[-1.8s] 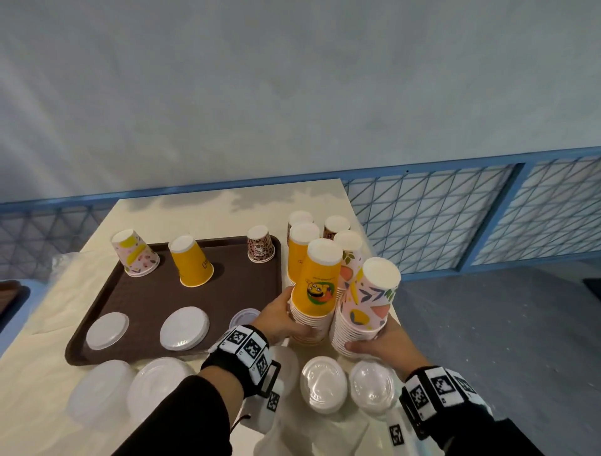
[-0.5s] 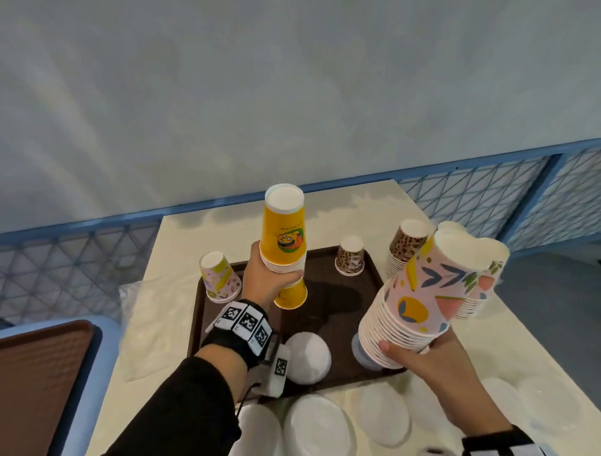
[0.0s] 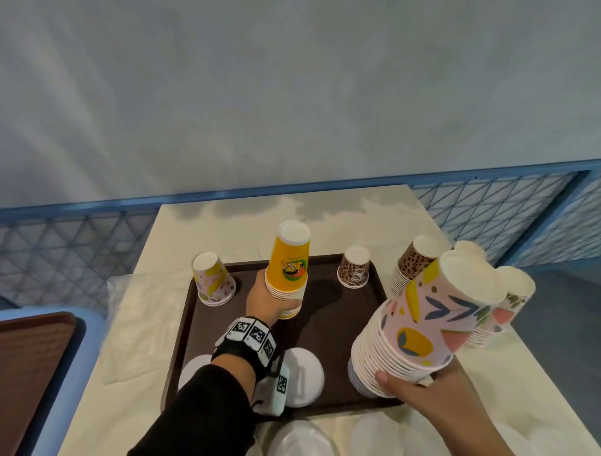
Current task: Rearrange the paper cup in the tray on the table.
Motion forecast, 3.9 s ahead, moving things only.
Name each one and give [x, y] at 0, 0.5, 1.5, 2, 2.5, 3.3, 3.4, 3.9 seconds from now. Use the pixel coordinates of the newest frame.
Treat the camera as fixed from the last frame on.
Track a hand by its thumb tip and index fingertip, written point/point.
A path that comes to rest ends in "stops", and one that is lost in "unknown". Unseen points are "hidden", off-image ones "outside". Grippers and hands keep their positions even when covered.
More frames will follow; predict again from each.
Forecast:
stack of pink fruit-print paper cups: [427, 324] hidden hidden [202, 262] stops
stack of yellow paper cups: [448, 298] [448, 298] [448, 298] [448, 298] [448, 298] [428, 298] [429, 297] [448, 265]
stack of pink fruit-print paper cups: [503, 303] [503, 303] [503, 303] [503, 303] [503, 303] [474, 305] [471, 304] [502, 268]

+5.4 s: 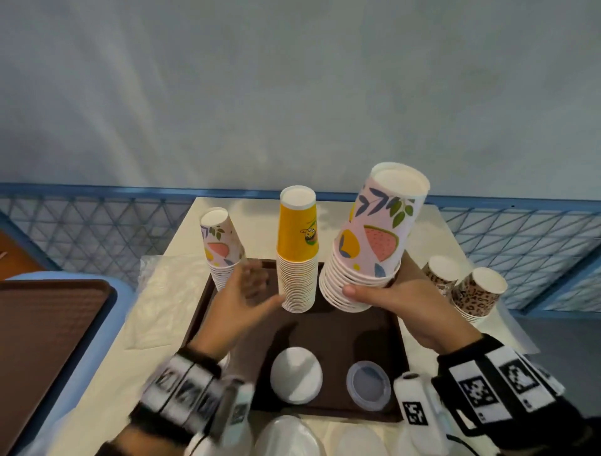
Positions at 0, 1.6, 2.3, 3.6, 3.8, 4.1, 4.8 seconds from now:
stack of pink fruit-print paper cups: [374, 237] [217, 233] stops
stack of leopard-print paper cups: [439, 275] [439, 275] [439, 275] [382, 236] [364, 252] [362, 264] [366, 280]
stack of leopard-print paper cups: [477, 294] [477, 294] [477, 294] [483, 270] [481, 273] [476, 269] hidden

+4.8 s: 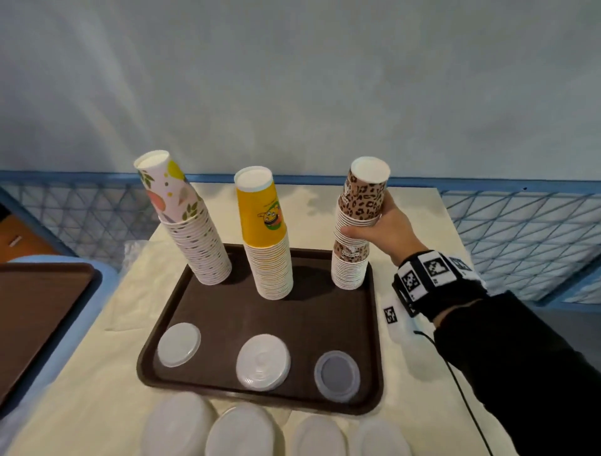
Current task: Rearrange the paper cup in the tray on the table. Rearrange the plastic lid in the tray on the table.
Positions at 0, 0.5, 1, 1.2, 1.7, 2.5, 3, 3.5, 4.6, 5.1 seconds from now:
stack of large white plastic lids: [177, 426] [177, 426] [177, 426] [177, 426] [178, 438] [249, 349] [264, 358] [261, 360] [257, 357] [257, 357]
stack of large white plastic lids: [241, 433] [241, 433] [241, 433] [241, 433] [236, 450] [310, 408] [327, 395] [281, 302] [266, 304] [266, 304]
stack of small translucent plastic lids: [318, 438] [318, 438] [318, 438] [318, 438] [318, 438] [318, 438] [318, 438] [318, 438] [318, 438] [319, 453]
stack of small translucent plastic lids: [379, 439] [379, 439] [379, 439] [379, 439] [379, 439] [379, 439] [379, 439] [379, 439] [379, 439] outside

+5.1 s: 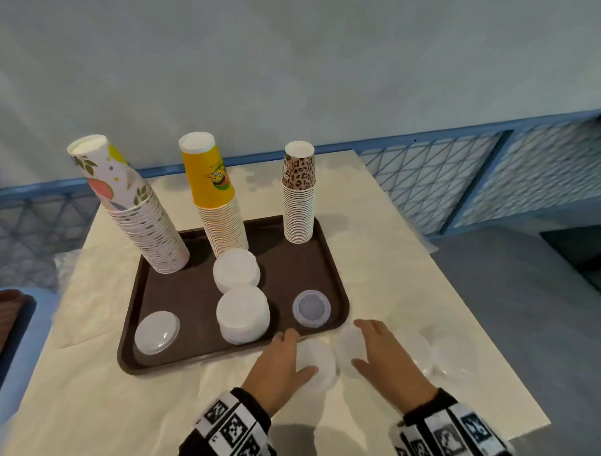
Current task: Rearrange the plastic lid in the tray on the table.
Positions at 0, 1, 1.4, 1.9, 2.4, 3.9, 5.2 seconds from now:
stack of small translucent plastic lids: [316, 364] [305, 337] [315, 300] stops
stack of small translucent plastic lids: [352, 350] [351, 356] [342, 364] [354, 304] [306, 253] [308, 262] [308, 262]
stack of medium white plastic lids: [415, 352] [415, 352] [415, 352] [415, 352] hidden [414, 360] [144, 320]
stack of medium white plastic lids: [454, 356] [454, 356] [454, 356] hidden hidden [456, 355] [278, 319]
left hand: [319, 359]/[305, 335] [308, 341]/[295, 321] [315, 286]/[298, 281] [312, 292]/[294, 284] [313, 296]/[296, 286] [424, 368]/[402, 328] [148, 299]/[148, 303]
right hand: [347, 354]/[350, 313] [342, 361]/[352, 324] [336, 376]/[340, 334] [355, 297]/[356, 274] [309, 247]/[319, 241] [446, 360]/[455, 324] [268, 323]/[276, 292]

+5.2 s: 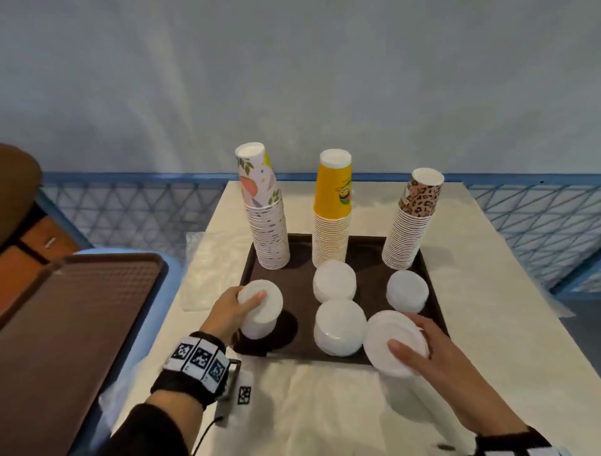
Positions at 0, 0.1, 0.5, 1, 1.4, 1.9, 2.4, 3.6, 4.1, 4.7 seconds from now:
stack of yellow paper cups: [332, 207] [332, 207] [332, 207] [332, 207] [332, 207] [332, 207] [332, 207] [339, 159] [260, 175] [214, 178]
stack of medium white plastic lids: [260, 307] [254, 309] [263, 322] stops
stack of medium white plastic lids: [395, 343] [375, 346] [324, 363] [272, 272] [262, 281] [260, 279] hidden hidden [264, 280] [264, 280]
left hand: [270, 289]/[261, 292] [267, 290]/[258, 298] [267, 307]/[256, 309] [259, 312]/[257, 297] [258, 315]/[259, 300] [255, 308]/[256, 296] [327, 198]/[306, 171] [354, 187]/[328, 157] [294, 241]/[270, 207] [238, 227]/[224, 198]
right hand: [382, 344]/[390, 315] [366, 347]/[374, 318] [315, 362]/[336, 336] [274, 269]/[288, 263] [262, 276]/[278, 276] [267, 268]/[291, 262] [336, 234]/[357, 220] [337, 225]/[350, 200] [267, 258]/[278, 221] [240, 197]/[268, 171]

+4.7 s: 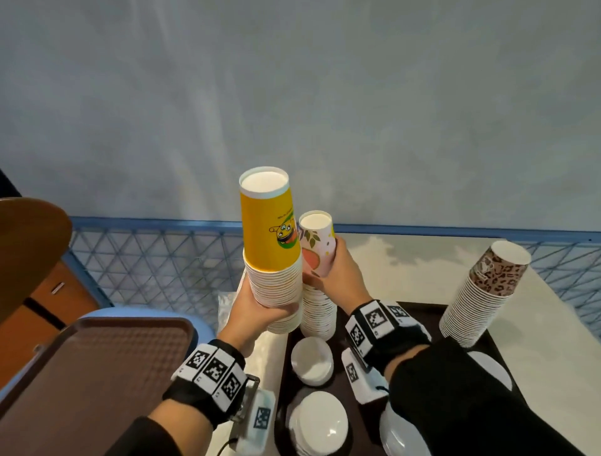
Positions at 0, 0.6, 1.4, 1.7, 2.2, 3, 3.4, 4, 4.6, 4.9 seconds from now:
stack of yellow paper cups: [271, 249] [306, 263] [317, 276] stops
stack of pink fruit-print paper cups: [318, 273] [387, 271] [400, 274] stops
stack of large white plastic lids: [401, 431] [401, 431] [401, 431] [422, 432] [426, 438] [278, 389] [259, 403] [322, 438] [331, 431] [359, 429]
stack of medium white plastic lids: [318, 423] [318, 423] [318, 423] [318, 423] [318, 423] [318, 423] [305, 421] [397, 430] [409, 433] [420, 441]
left hand: [301, 309]/[279, 270] [328, 313]/[311, 281] [321, 297]/[268, 267] [423, 412]/[383, 372] [420, 437]/[397, 405] [282, 373]/[263, 351] [266, 386]/[251, 361] [330, 425]/[308, 396] [339, 420]/[310, 399] [355, 378]/[344, 350]
right hand: [297, 269]/[326, 237] [374, 272]/[401, 240] [424, 312]/[458, 281] [424, 412]/[445, 386] [424, 430]/[430, 410] [322, 405]/[340, 372] [290, 449]/[304, 388] [383, 455]/[396, 400] [388, 446]/[416, 381] [421, 368]/[430, 350]

